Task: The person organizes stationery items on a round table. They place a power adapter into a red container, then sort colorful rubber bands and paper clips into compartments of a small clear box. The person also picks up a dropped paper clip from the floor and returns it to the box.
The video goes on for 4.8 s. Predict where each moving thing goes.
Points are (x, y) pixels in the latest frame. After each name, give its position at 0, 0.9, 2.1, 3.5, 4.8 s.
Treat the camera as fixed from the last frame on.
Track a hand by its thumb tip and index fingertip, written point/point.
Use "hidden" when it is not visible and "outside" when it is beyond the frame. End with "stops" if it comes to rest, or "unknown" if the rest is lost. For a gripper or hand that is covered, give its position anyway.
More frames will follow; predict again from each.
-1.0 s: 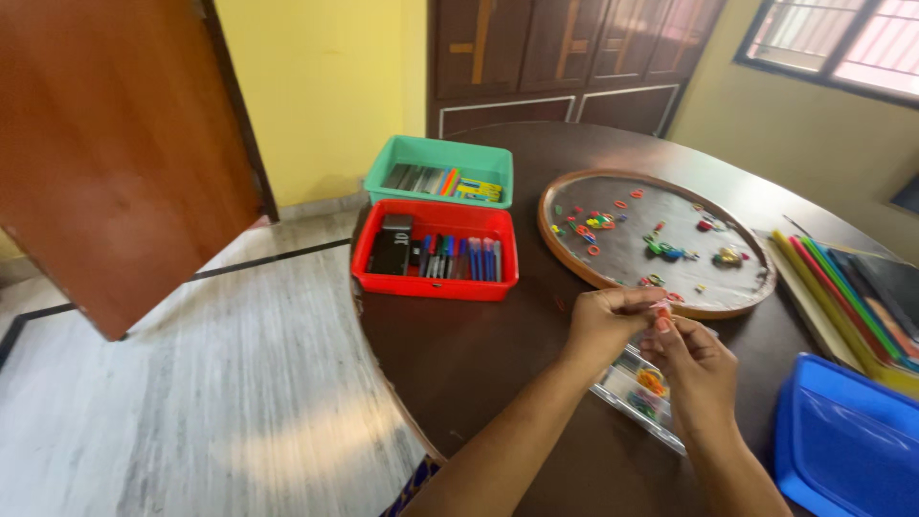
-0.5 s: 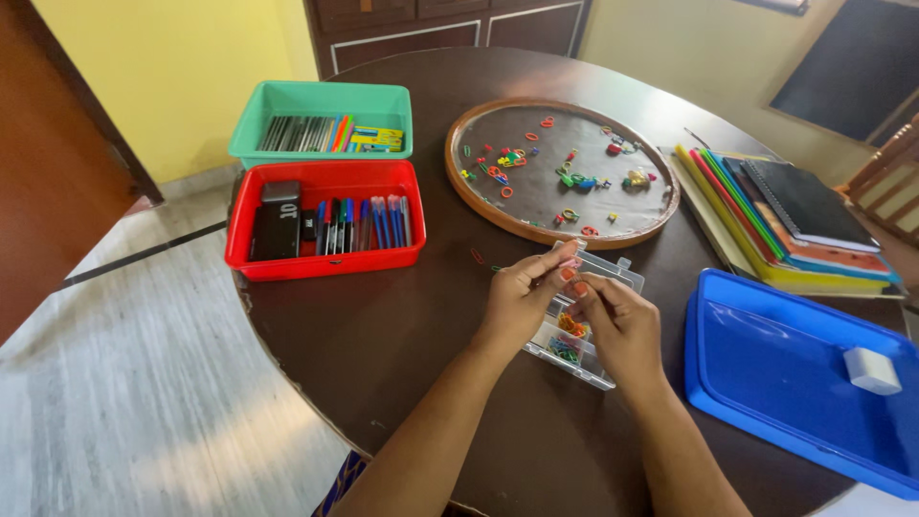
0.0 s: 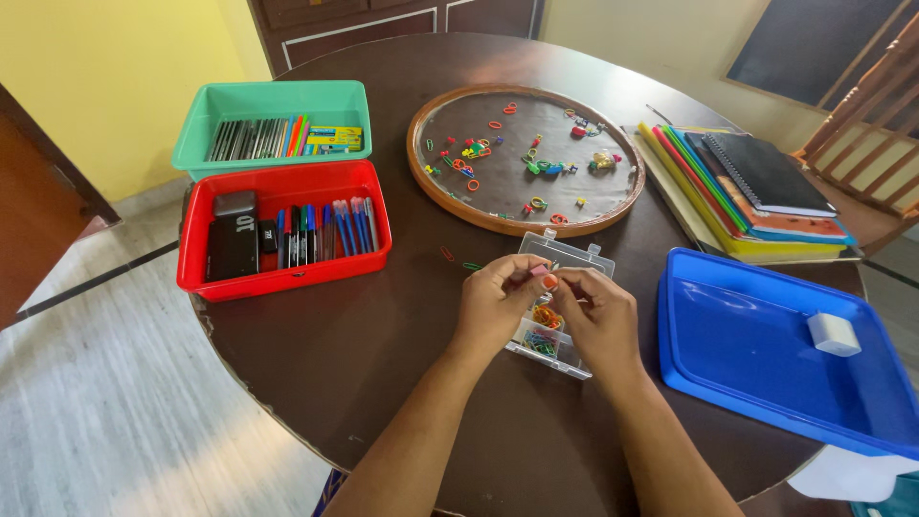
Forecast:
pink binder clip: (541, 271) (662, 274) (740, 335) stops
orange rubber band: (550, 281) hidden (566, 321) hidden hidden
green paper clip: (471, 266) (471, 266) (471, 266) (500, 293) hidden
left hand: (550, 279)/(546, 267) (555, 283)/(542, 250) (479, 270)/(461, 241) (491, 304)/(494, 292) (529, 275)/(533, 259)
right hand: (552, 283)/(550, 273) (671, 283)/(676, 278) (570, 322)/(572, 310) (581, 304)/(585, 297) (577, 367)/(563, 351)

